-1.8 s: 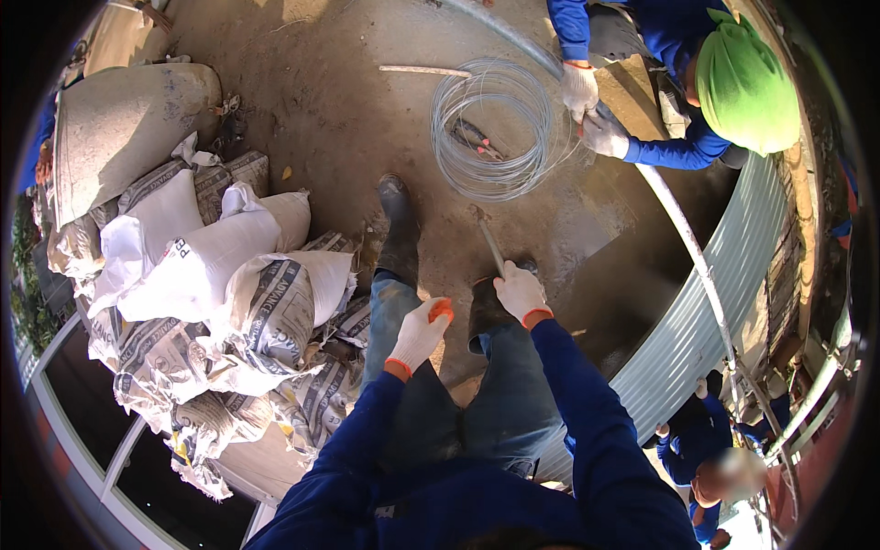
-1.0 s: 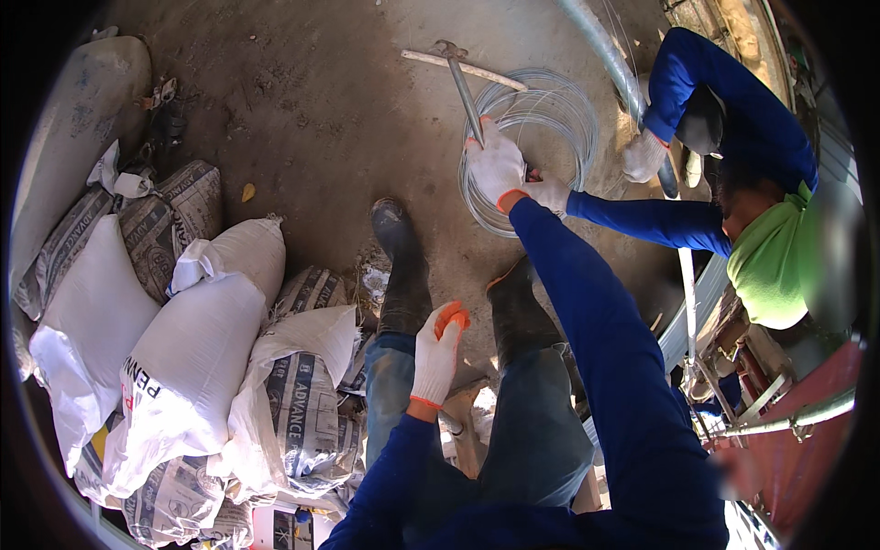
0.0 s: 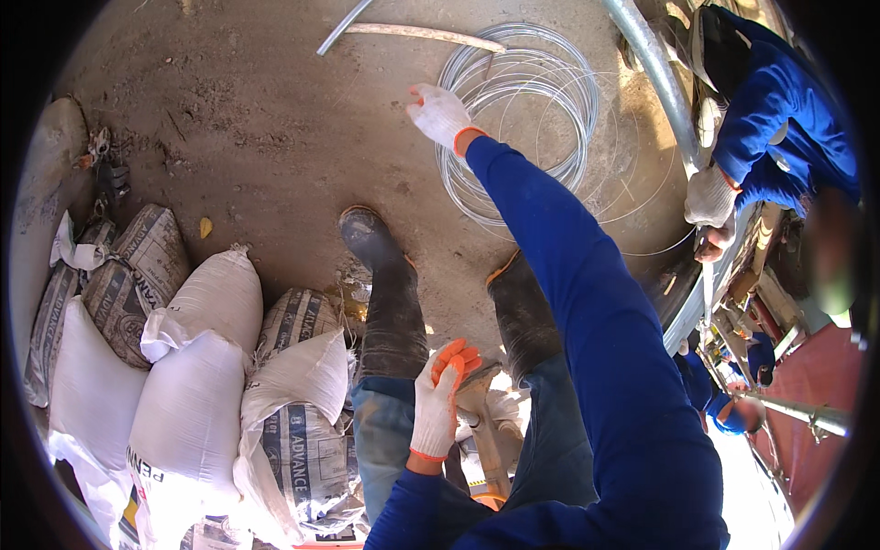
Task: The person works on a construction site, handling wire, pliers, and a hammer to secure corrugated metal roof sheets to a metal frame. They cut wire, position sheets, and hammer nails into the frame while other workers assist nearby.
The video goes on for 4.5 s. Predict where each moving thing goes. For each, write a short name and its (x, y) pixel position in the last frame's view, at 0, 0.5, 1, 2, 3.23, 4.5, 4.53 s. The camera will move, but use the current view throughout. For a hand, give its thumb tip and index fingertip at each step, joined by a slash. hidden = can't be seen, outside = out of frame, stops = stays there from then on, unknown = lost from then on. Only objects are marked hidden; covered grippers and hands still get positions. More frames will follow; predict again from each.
left hand: (458, 359)/(462, 343) (471, 353)/(475, 334) (482, 374)/(482, 355) unknown
right hand: (410, 110)/(414, 92) (491, 290)/(488, 276) (561, 338)/(551, 334) (604, 434)/(598, 422) (687, 268)/(688, 262) (676, 273)/(679, 266) (674, 276)/(677, 270)

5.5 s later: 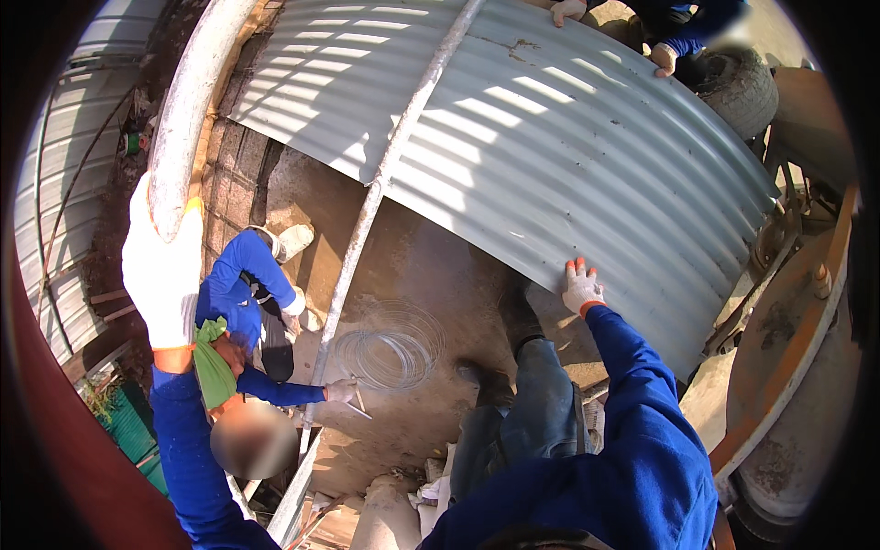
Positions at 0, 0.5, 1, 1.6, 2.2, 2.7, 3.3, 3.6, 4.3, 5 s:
pliers with red and black handles: hidden hidden (308, 297) (308, 297) hidden hidden hidden hidden hidden (322, 260)
left hand: (188, 205)/(152, 172) (379, 387)/(360, 368) (394, 506)/(391, 500) (453, 503)/(449, 494) (410, 484)/(414, 478) (431, 477)/(432, 470) (444, 467)/(446, 460) (446, 465)/(448, 458) (451, 438)/(453, 429) (469, 404)/(471, 395)
right hand: (565, 295)/(571, 261) (538, 383)/(545, 367) (509, 406)/(516, 392) (467, 375)/(476, 371) (394, 443)/(403, 436) (408, 466)/(415, 454) (411, 427)/(419, 421) (398, 405)/(403, 398) (328, 291)/(329, 266) (328, 314)/(313, 295)

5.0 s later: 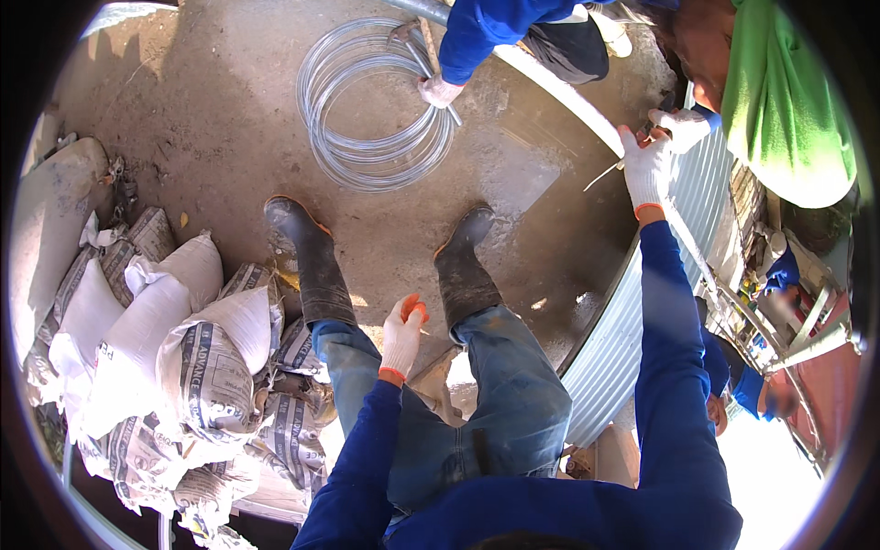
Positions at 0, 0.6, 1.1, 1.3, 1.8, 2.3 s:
pliers with red and black handles: (655, 136) (646, 180) (432, 274) (427, 243) (417, 297) (416, 287)
left hand: (417, 308)/(415, 296) (398, 264)/(395, 246) (427, 308)/(415, 277) (412, 279)/(407, 263) (321, 151)/(304, 154) (294, 192)/(291, 196)
right hand: (622, 131)/(651, 127) (634, 226)/(644, 198) (426, 278)/(426, 248) (398, 254)/(397, 236) (421, 312)/(420, 305) (412, 297)/(410, 292)

